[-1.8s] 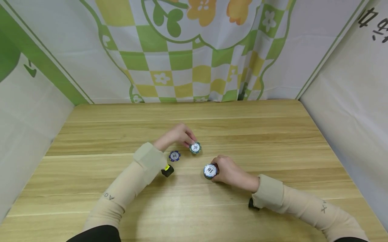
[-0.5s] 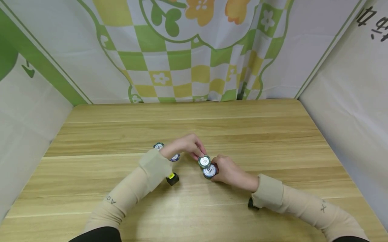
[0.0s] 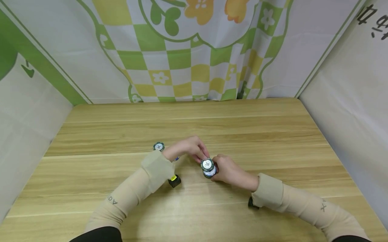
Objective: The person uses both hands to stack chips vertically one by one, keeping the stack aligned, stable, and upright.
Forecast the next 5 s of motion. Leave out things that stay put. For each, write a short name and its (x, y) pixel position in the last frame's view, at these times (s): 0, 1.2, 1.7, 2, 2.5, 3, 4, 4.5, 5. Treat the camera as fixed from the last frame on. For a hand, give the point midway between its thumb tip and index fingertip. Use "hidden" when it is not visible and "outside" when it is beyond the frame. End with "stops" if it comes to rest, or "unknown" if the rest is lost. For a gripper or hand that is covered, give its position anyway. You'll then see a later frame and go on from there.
left hand: (201, 158) (204, 161) (204, 162) (204, 163) (204, 163) (204, 162) (190, 146) (178, 140) (165, 139)

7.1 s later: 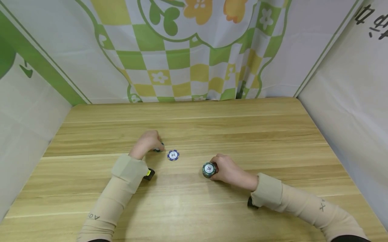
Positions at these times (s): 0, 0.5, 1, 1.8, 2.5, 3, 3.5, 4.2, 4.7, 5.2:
green poker chip: (159, 147) (159, 147) (159, 147) (159, 145) (164, 143) (173, 146) (181, 148) (186, 153) (194, 158) (201, 161)
left hand: (157, 146) (157, 145) (157, 146) (156, 142) (159, 140) (168, 141) (176, 144) (182, 148) (188, 152) (194, 157)

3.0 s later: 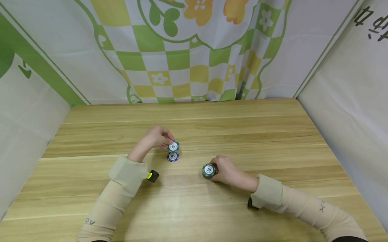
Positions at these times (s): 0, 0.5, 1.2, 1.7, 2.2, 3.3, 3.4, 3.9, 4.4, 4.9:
green poker chip: (173, 147) (180, 149) (186, 154) (194, 159) (200, 162) (205, 166) (205, 166) (206, 167) stops
left hand: (168, 142) (176, 145) (181, 149) (188, 153) (194, 158) (198, 161) (199, 162) (199, 164) (201, 166) (201, 167)

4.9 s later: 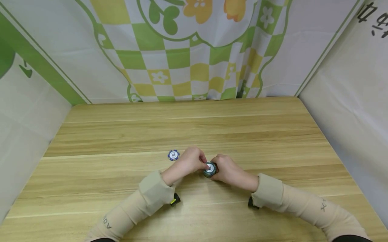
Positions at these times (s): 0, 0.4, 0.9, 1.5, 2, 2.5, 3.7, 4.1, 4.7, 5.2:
blue poker chip: (173, 155) (173, 155) (173, 155) (173, 155) (173, 155) (173, 155) (175, 155) (174, 155) (178, 156) (183, 157)
left hand: (202, 166) (202, 165) (194, 152) (182, 148) (177, 148) (174, 152) (172, 153) (171, 151) (175, 150) (179, 152)

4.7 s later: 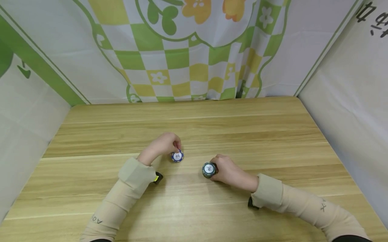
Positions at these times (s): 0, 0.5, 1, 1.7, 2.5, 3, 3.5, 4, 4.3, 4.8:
blue poker chip: (177, 156) (182, 158) (187, 159) (197, 162) (203, 164) (205, 164) (206, 166) (208, 167) stops
left hand: (174, 150) (179, 152) (184, 154) (192, 157) (196, 159) (198, 160) (199, 161) (200, 163) stops

